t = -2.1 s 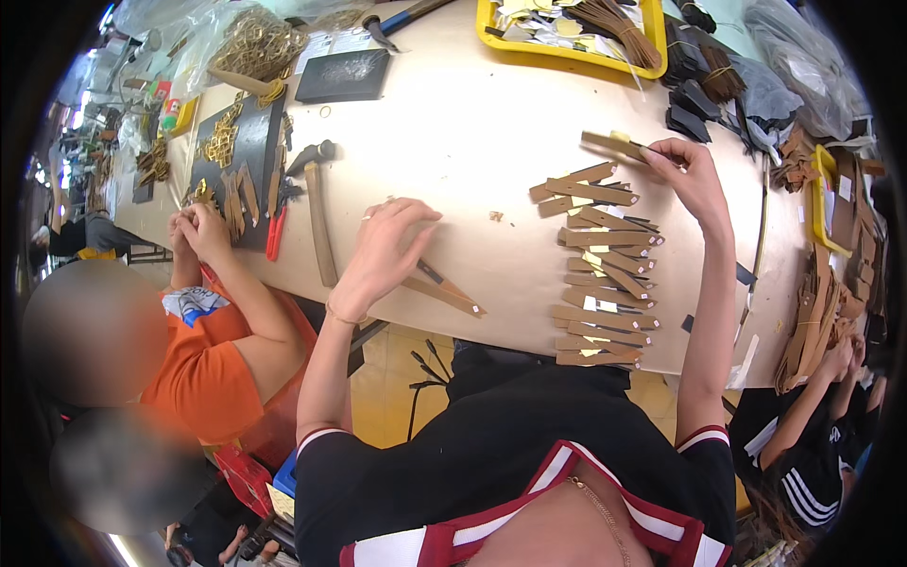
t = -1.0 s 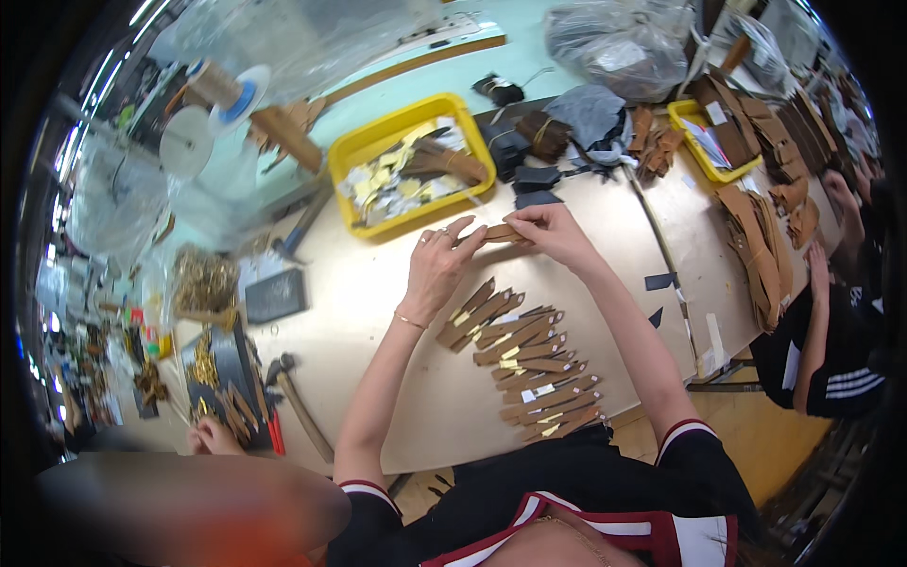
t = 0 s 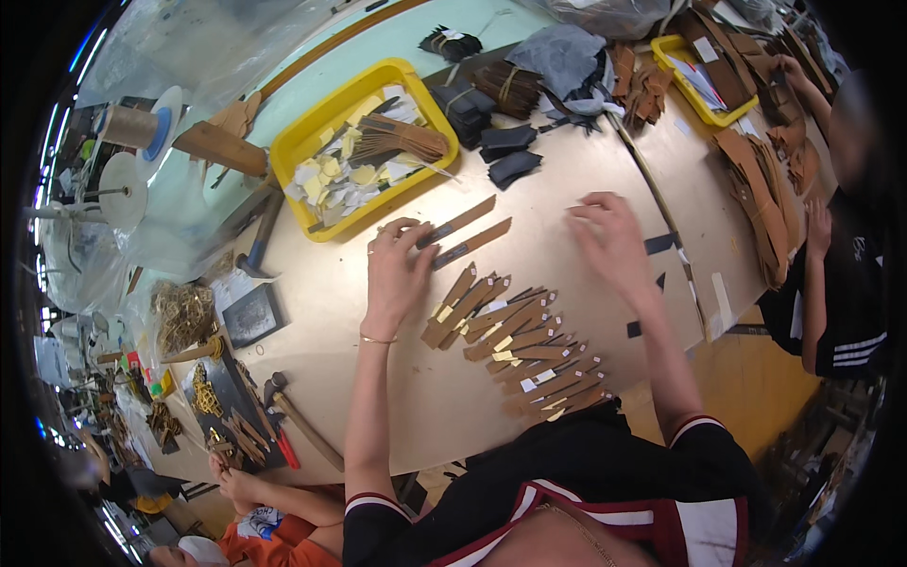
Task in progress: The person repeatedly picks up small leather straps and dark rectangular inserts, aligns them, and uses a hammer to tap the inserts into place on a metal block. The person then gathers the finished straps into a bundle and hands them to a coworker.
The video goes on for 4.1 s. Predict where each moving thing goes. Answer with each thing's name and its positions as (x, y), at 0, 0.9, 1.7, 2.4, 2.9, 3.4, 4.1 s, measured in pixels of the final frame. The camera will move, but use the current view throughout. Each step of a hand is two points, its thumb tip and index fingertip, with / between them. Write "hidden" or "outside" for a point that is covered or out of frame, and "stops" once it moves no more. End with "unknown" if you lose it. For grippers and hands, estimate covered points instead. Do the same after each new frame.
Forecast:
brown leather strap: (456, 223) (442, 211) (451, 208) (421, 218) stops
left hand: (433, 248)/(428, 228) (412, 235)/(407, 219) (451, 220)/(447, 202) (491, 165)/(486, 145) (578, 236)/(575, 219) (570, 241)/(564, 220) (494, 191)/(484, 176)
right hand: (576, 225)/(578, 213) (692, 256)/(696, 243) (550, 157)/(553, 147) (520, 148)/(517, 122) (537, 147)/(538, 137) (517, 148)/(516, 123) (540, 147)/(541, 139)

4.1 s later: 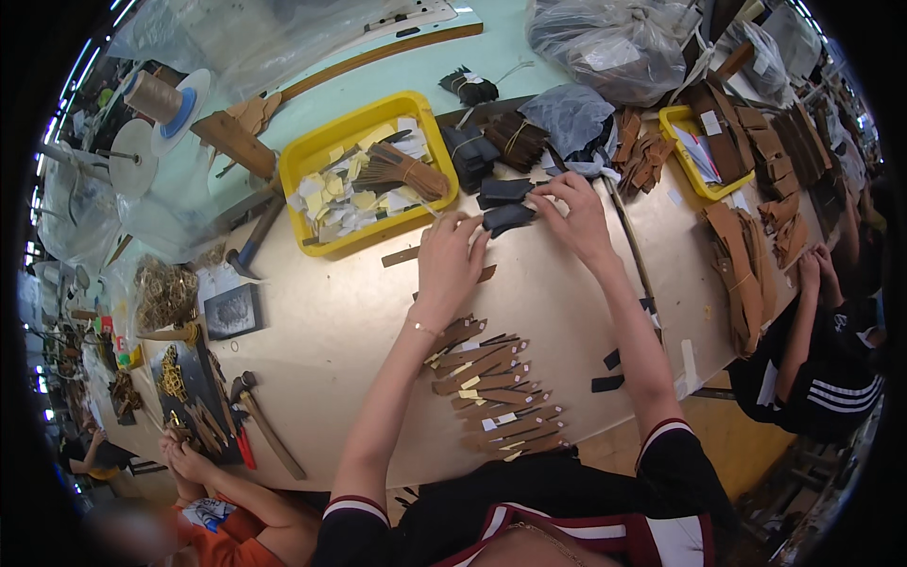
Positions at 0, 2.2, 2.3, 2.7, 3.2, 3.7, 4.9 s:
brown leather strap: (482, 275) (482, 275) (482, 275) (482, 275) (482, 275) (482, 275) (544, 324)
dark rectangular insert: hidden hidden hidden (501, 217) (504, 213) (501, 217) (540, 300)
left hand: (485, 236)/(478, 221) (502, 232)/(490, 208) (503, 231)/(490, 209) (503, 232)/(491, 211) (503, 232)/(489, 210) (500, 231)/(489, 209) (528, 325)/(531, 316)
right hand: (535, 201)/(538, 193) (517, 219)/(529, 210) (517, 219)/(529, 211) (517, 221)/(524, 219) (522, 219)/(521, 206) (517, 224)/(520, 217) (552, 319)/(550, 300)

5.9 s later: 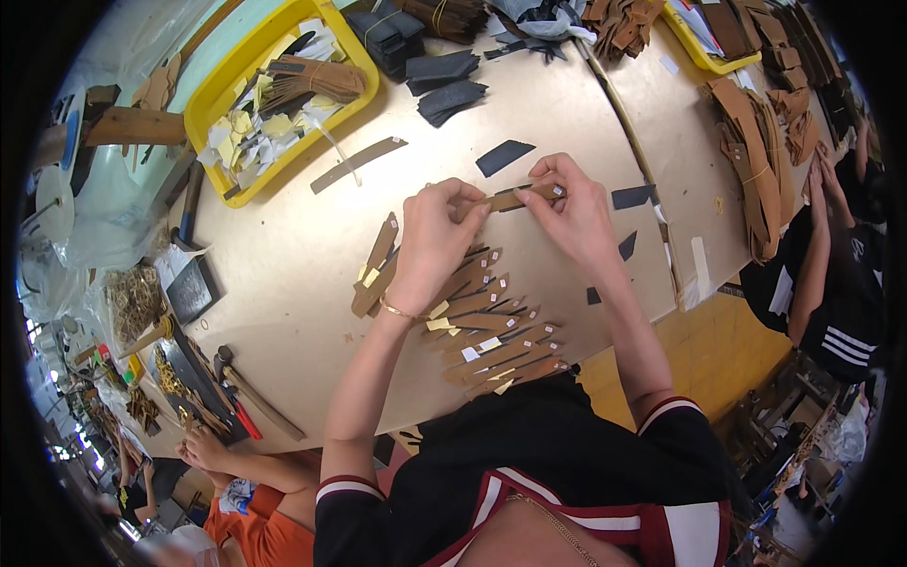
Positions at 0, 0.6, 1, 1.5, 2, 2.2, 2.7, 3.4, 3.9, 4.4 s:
brown leather strap: (506, 200) (507, 199) (509, 195) (514, 196) (512, 196) (514, 196) (522, 191) (517, 194) (521, 191) (486, 195)
dark rectangular insert: (510, 191) (510, 191) (510, 191) (518, 202) (516, 203) (517, 201) (531, 194) (529, 190) (530, 187) (504, 192)
left hand: (484, 207)/(476, 203) (485, 204)/(476, 196) (484, 216)/(491, 200) (486, 219)/(491, 205) (486, 217)/(491, 204) (486, 215)/(493, 201) (516, 232)/(531, 202) (514, 232)/(529, 199) (515, 235)/(530, 202) (469, 209)/(460, 176)
right hand: (527, 192)/(538, 175) (526, 188)/(546, 171) (525, 192)/(544, 167) (543, 190)/(561, 167) (543, 209)/(536, 188) (547, 217)/(540, 189) (548, 191)/(555, 174) (529, 198)/(544, 195) (553, 192)/(567, 192) (523, 215)/(514, 195)

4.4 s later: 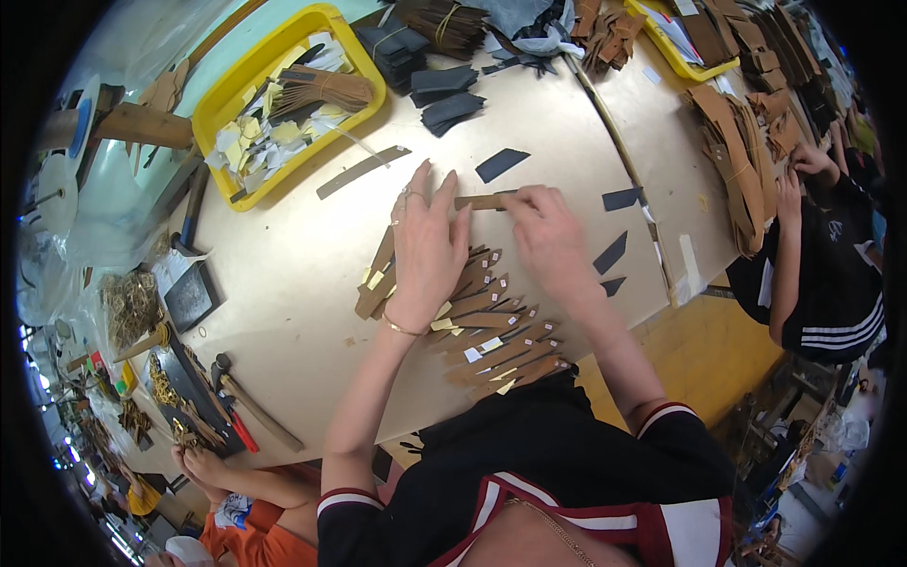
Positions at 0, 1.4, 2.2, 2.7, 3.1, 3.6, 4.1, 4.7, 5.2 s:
brown leather strap: (483, 203) (515, 202) (667, 157) (249, 315) (231, 355) (252, 285) stops
dark rectangular insert: (502, 197) (527, 195) (518, 198) stops
dark metal block: (190, 296) (190, 296) (190, 296) (190, 296) (200, 295) (239, 293) stops
left hand: (468, 214)/(460, 183) (508, 221)/(496, 207) (509, 218)/(479, 172) (251, 324)/(237, 309) (227, 361)/(225, 350) (248, 313)/(230, 304) (257, 313)/(246, 299) stops
right hand: (519, 220)/(510, 201) (521, 198)/(519, 183) (678, 155)/(676, 134) (238, 304)/(223, 272) (235, 304)/(199, 270) (230, 205)/(212, 196) (322, 137)/(326, 134) (330, 133)/(335, 134) (300, 80)/(302, 63)

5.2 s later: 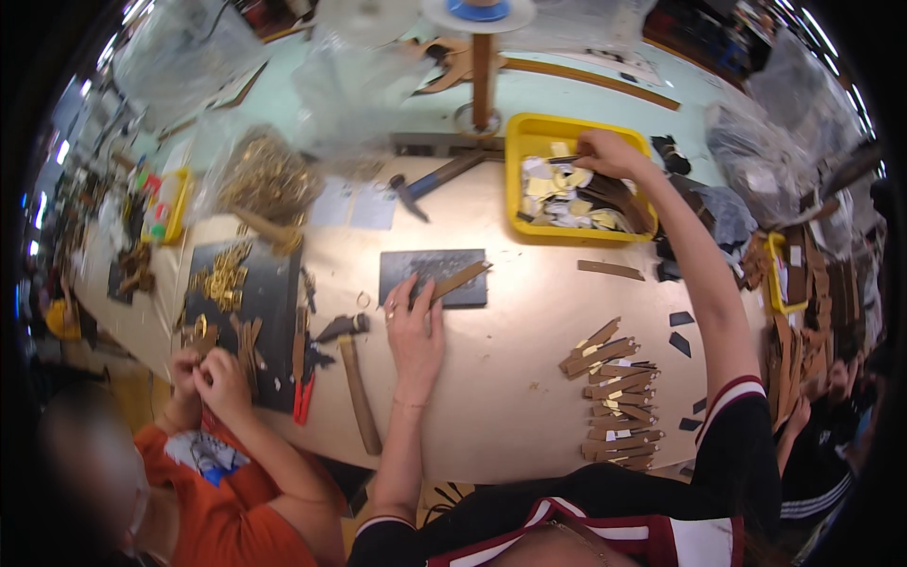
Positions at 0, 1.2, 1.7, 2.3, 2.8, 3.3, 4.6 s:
blue-handled hammer: (424, 186) (424, 186) (424, 186) (424, 187) (477, 253) (484, 262) (452, 223)
small metal punch: hidden (448, 269) (442, 285) (447, 270) (450, 280) (451, 277) (453, 201)
left hand: (436, 306)/(431, 283) (448, 302)/(440, 285) (450, 300)/(445, 284) (456, 284)/(447, 280) (455, 286)/(446, 278) (455, 285)/(448, 277) (448, 299)/(435, 281)
right hand: (575, 164)/(581, 152) (452, 247)/(447, 236) (441, 276)/(435, 260) (438, 185)/(430, 173) (477, 263)/(494, 251) (486, 272)/(504, 257) (448, 213)/(456, 215)

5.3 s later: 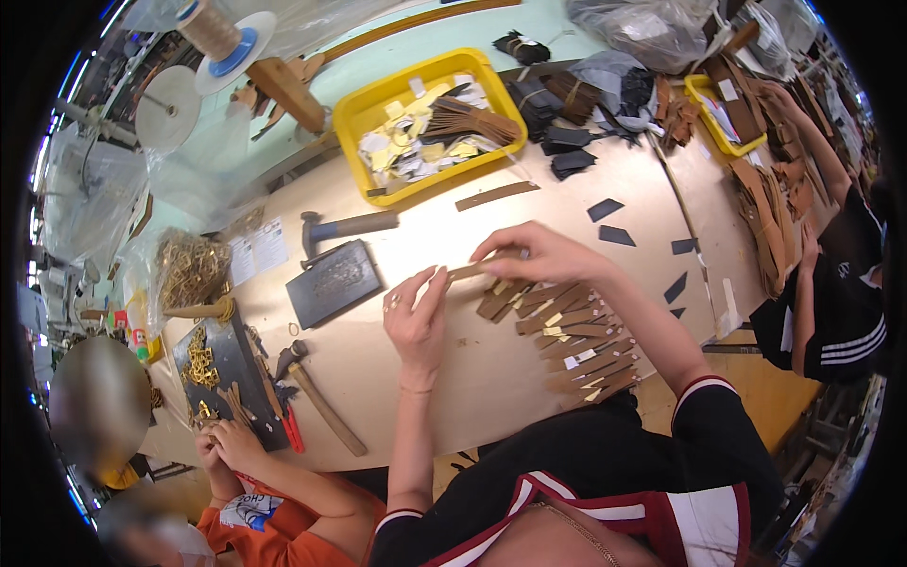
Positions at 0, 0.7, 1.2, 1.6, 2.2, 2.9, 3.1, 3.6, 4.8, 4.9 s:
brown leather strap: (471, 269) (519, 221) (542, 212) (596, 210) (579, 215) (579, 214) (579, 214) (579, 213) (590, 208) (590, 207)
dark rectangular insert: (604, 210) (601, 210) (590, 207) (586, 207) (586, 207) (586, 207) (586, 207) (586, 207) (592, 213) (592, 212)
left hand: (441, 286)/(442, 270) (496, 234)/(488, 221) (520, 224)/(517, 217) (577, 210)/(575, 209) (560, 220)/(555, 219) (564, 216)/(557, 217) (562, 216)/(555, 217) (561, 217)/(555, 217) (570, 225)/(572, 218) (568, 225)/(570, 216)
right hand: (485, 267)/(474, 261) (621, 210)/(623, 204) (594, 212)/(600, 197) (612, 208)/(602, 197) (595, 210)/(594, 192) (594, 205)/(607, 186) (594, 205)/(608, 188) (593, 204)/(609, 190) (611, 197)/(621, 179) (609, 201)/(615, 183)

